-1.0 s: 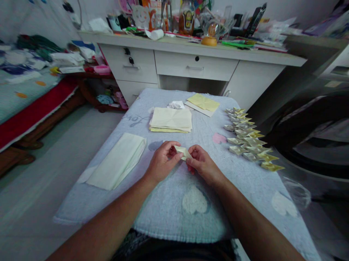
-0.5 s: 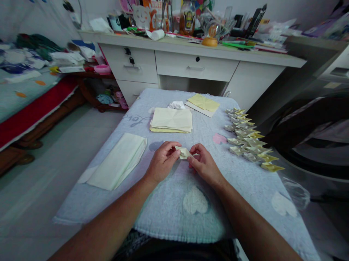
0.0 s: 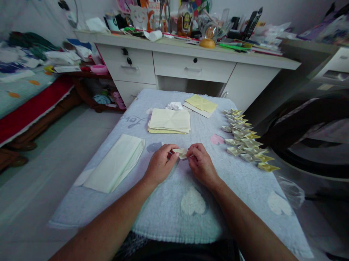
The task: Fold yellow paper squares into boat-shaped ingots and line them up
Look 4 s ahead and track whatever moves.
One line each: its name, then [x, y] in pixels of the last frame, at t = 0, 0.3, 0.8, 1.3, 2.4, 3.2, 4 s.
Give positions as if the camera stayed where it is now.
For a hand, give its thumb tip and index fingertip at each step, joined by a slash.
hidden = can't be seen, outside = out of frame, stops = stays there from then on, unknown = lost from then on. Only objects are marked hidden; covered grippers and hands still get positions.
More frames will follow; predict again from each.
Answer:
folded yellow paper ingot: [181, 153] [180, 156] [181, 159] [183, 159] [192, 151] [257, 153] [249, 144]
left hand: [178, 153]/[179, 149] [179, 158]/[183, 153] [180, 158]/[183, 159] [179, 156]/[182, 158] [173, 152]/[176, 147] [175, 154]/[177, 151] [175, 155]/[178, 153]
right hand: [192, 160]/[186, 157] [192, 161]/[186, 160] [192, 162]/[185, 161] [193, 164]/[187, 163] [204, 153]/[199, 155] [269, 160]/[265, 160] [260, 147]/[254, 145]

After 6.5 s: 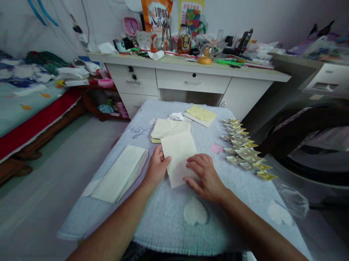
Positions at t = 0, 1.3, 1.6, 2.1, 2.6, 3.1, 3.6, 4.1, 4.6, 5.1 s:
pale yellow paper sheet: [181, 157] [187, 160] [186, 165] [186, 160] [185, 156] [183, 158] [182, 160] [185, 159] [186, 162] [184, 165]
left hand: [173, 156]/[167, 145] [177, 163]/[177, 152] [175, 161]/[176, 155] [173, 159]/[174, 158] [174, 160]/[176, 157] [173, 160]/[172, 150] [171, 157]/[170, 151] [178, 161]/[172, 147] [180, 169]/[178, 151] [175, 168]/[177, 157]
right hand: [185, 179]/[185, 167] [198, 163]/[198, 155] [199, 161]/[197, 159] [203, 161]/[200, 161] [199, 164]/[197, 165] [200, 177]/[191, 163] [192, 181]/[188, 161] [197, 174]/[187, 170] [188, 181]/[181, 178] [189, 187]/[190, 185]

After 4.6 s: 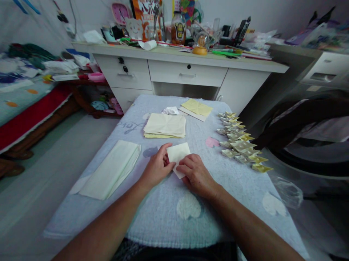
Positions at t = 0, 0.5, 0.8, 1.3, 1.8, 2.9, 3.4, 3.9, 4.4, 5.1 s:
pale yellow paper sheet: [179, 157] [178, 160] [178, 161] [177, 159] [182, 157] [183, 169] [182, 168] [182, 154] [181, 160] [183, 163]
left hand: [174, 163]/[173, 145] [169, 163]/[171, 152] [168, 160]/[168, 154] [169, 161]/[169, 145] [166, 162]/[173, 148] [174, 162]/[173, 158] [174, 164]/[174, 161] [166, 156]/[168, 157] [170, 163]/[172, 161] [174, 169]/[175, 159]
right hand: [183, 176]/[176, 172] [184, 182]/[184, 180] [184, 183]/[184, 178] [183, 178]/[184, 179] [189, 163]/[188, 164] [193, 157]/[193, 158] [193, 159]/[195, 159] [194, 169]/[191, 165] [187, 182]/[183, 177] [188, 181]/[189, 163]

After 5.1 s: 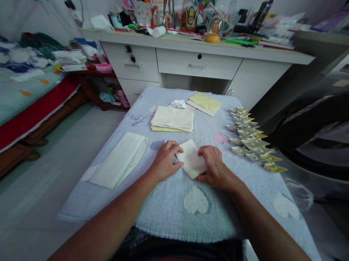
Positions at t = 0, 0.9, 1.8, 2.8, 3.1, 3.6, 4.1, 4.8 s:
pale yellow paper sheet: [191, 158] [189, 156] [187, 150] [188, 153] stops
left hand: [181, 164]/[182, 154] [180, 158]/[181, 145] [178, 150]/[176, 141] [180, 166]/[183, 164] [182, 162]/[182, 164] [179, 162]/[182, 161] [180, 162]/[189, 160] [183, 163]/[190, 160]
right hand: [196, 177]/[198, 158] [197, 178]/[193, 172] [194, 174]/[187, 167] [193, 165]/[195, 169] [194, 163]/[197, 167] [194, 162]/[199, 166] [195, 162]/[197, 156] [188, 162]/[196, 141]

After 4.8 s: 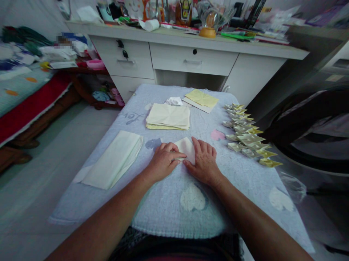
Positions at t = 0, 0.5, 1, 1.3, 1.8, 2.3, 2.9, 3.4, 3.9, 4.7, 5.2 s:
pale yellow paper sheet: [186, 150] [188, 152] [185, 152] [184, 149] [188, 146] [184, 156] [187, 163] [184, 162] [184, 163] [182, 165] [181, 166]
left hand: [179, 160]/[187, 157] [179, 160]/[187, 157] [178, 160]/[182, 140] [179, 160]/[174, 131] [181, 152]/[174, 136] [177, 148]/[176, 140] [183, 157]/[180, 139] [179, 153]/[180, 145] [180, 156]/[183, 150] stops
right hand: [185, 160]/[193, 139] [201, 164]/[199, 139] [192, 156]/[196, 150] [193, 154]/[195, 150] [194, 151]/[196, 149] [196, 152]/[192, 150] [191, 152]/[195, 149] [193, 153]/[194, 151] [193, 154]/[190, 150] [190, 162]/[184, 161] [188, 163]/[184, 163]

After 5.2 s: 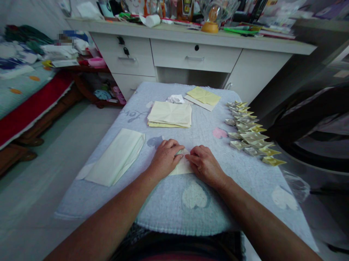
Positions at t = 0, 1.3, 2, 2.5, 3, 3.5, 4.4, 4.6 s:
left hand: [181, 155]/[186, 149] [182, 155]/[186, 149] [181, 155]/[186, 150] [181, 155]/[186, 149] [181, 155]/[185, 146] [184, 165]/[182, 151] [181, 180]/[184, 164] [182, 178]/[184, 164]
right hand: [190, 161]/[186, 161] [189, 165]/[186, 164] [191, 165]/[186, 163] [204, 177]/[202, 179] [192, 154]/[189, 156] [190, 158]/[183, 153] [189, 175]/[187, 164] [189, 175]/[187, 164]

